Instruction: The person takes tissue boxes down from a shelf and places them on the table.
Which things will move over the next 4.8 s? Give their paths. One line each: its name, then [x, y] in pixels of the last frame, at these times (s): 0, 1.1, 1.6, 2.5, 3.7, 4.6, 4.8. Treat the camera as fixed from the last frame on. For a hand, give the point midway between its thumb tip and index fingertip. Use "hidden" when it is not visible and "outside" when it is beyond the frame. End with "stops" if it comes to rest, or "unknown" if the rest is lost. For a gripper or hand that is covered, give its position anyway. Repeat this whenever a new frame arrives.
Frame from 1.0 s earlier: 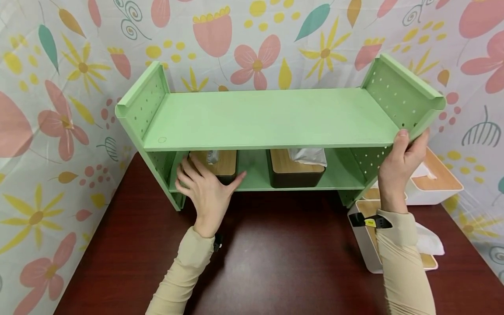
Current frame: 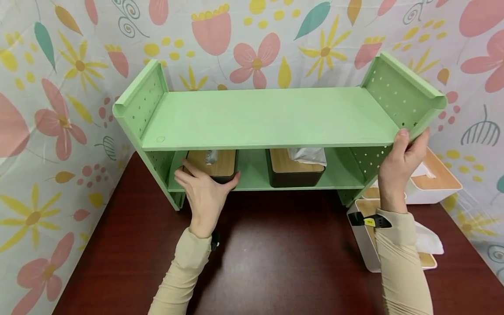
dark tissue box with wooden lid, tissue tucked in: [212, 163] [213, 163] [213, 164] [212, 167] [212, 173] [212, 179] [211, 181]
left hand: [220, 166] [219, 169] [218, 171] [217, 176] [214, 184] [212, 194] [212, 195]

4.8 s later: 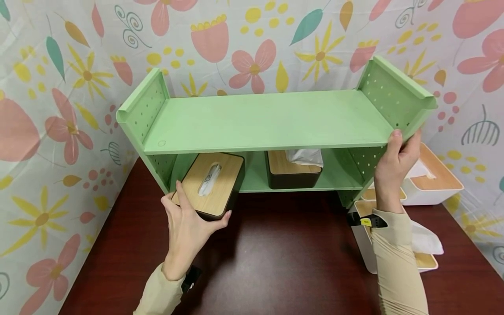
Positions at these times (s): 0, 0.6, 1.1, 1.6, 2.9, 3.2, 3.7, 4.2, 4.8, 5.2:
dark tissue box with wooden lid, tissue tucked in: [210, 183] [209, 185] [208, 188] [205, 195] [198, 218] [197, 223] [195, 231] [191, 235] [187, 238] [187, 239]
left hand: [212, 196] [211, 199] [209, 204] [205, 211] [199, 234] [195, 240] [193, 249] [188, 252] [187, 253] [185, 254]

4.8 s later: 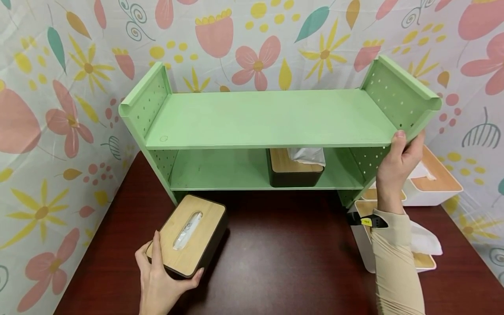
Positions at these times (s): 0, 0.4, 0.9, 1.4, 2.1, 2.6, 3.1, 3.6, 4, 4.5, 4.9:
left hand: [188, 249] [185, 250] [185, 251] [186, 250] [183, 255] [183, 257] [185, 259] [186, 260] [202, 246] [240, 232] [271, 209]

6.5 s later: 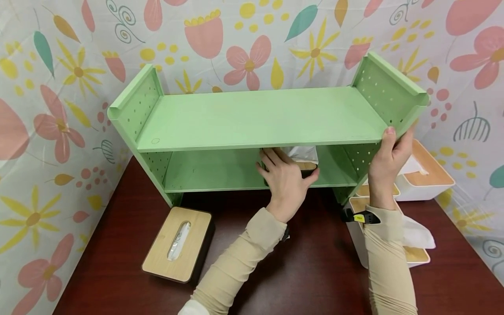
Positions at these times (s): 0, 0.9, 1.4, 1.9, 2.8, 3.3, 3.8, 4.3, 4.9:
left hand: [305, 157] [305, 158] [304, 158] [303, 159] [302, 163] [301, 165] [300, 165] [300, 168] [300, 172]

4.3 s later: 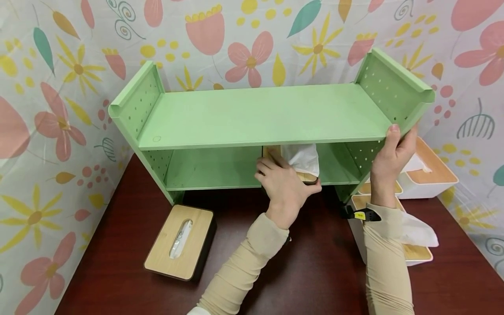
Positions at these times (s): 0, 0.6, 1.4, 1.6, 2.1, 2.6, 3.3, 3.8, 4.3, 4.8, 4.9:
dark tissue box with wooden lid, tissue sticking out: [290, 164] [289, 166] [290, 168] [290, 169] [290, 169] [289, 170] [288, 172] stops
left hand: [302, 166] [302, 170] [302, 174] [302, 177] [302, 177] [302, 178] [301, 180] [301, 182] stops

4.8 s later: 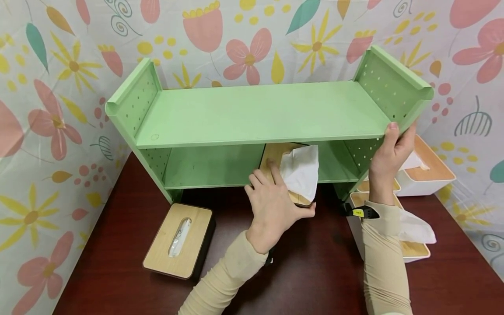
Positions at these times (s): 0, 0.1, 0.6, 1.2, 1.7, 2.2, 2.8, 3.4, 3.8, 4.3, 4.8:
dark tissue box with wooden lid, tissue sticking out: [287, 173] [286, 173] [285, 174] [284, 176] [284, 177] [283, 178] [281, 179] [280, 181] [279, 183] stops
left hand: [300, 182] [299, 183] [299, 185] [297, 187] [296, 188] [296, 190] [293, 192] [292, 193] [291, 195] stops

